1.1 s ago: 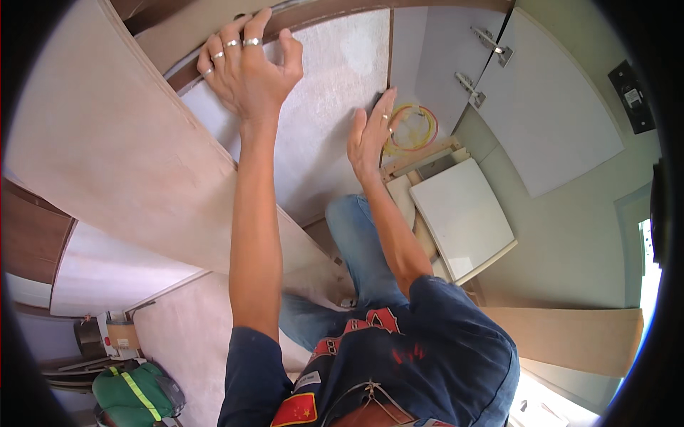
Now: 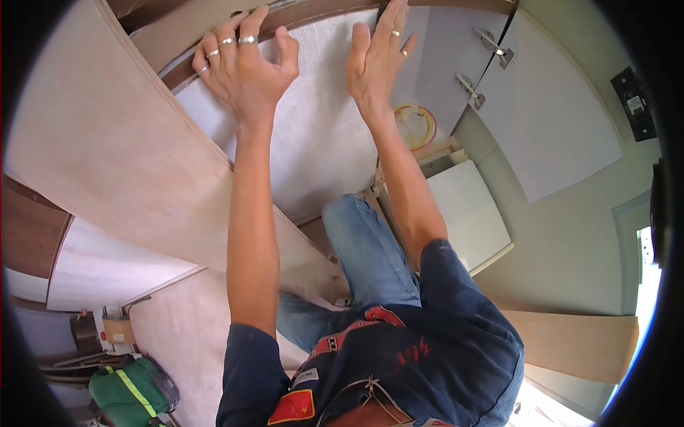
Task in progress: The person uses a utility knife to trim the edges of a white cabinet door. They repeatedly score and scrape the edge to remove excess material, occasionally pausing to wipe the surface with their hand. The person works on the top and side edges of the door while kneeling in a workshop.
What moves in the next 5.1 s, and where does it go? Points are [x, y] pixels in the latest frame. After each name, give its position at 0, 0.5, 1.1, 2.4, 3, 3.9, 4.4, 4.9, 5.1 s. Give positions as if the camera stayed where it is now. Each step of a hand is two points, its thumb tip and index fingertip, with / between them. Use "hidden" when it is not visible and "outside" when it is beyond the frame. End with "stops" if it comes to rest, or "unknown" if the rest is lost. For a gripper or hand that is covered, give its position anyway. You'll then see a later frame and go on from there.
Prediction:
small dark sanding block: [382, 12] [384, 52] [384, 61] [403, 87] [415, 92] hidden hidden hidden hidden
right hand: [359, 38]/[400, 13] [359, 54]/[398, 29] [358, 65]/[397, 38] [390, 79]/[403, 69] [403, 85]/[405, 79] [358, 98]/[392, 87] [355, 87]/[394, 75] [347, 25]/[397, 5] [361, 112]/[394, 104]

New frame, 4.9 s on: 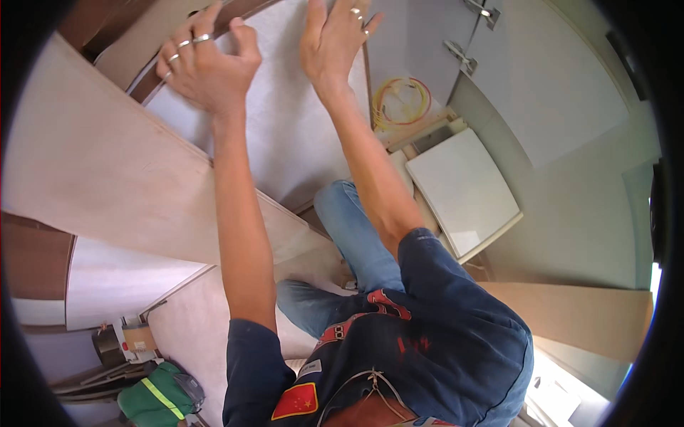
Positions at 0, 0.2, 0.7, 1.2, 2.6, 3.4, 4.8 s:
small dark sanding block: hidden hidden hidden hidden [363, 120] [384, 116] [385, 98]
right hand: [312, 2]/outside [343, 89]/[378, 77] [341, 97]/[374, 85] [368, 119]/[385, 121] [356, 122]/[375, 116] [370, 111]/[369, 107] [369, 98]/[370, 96]

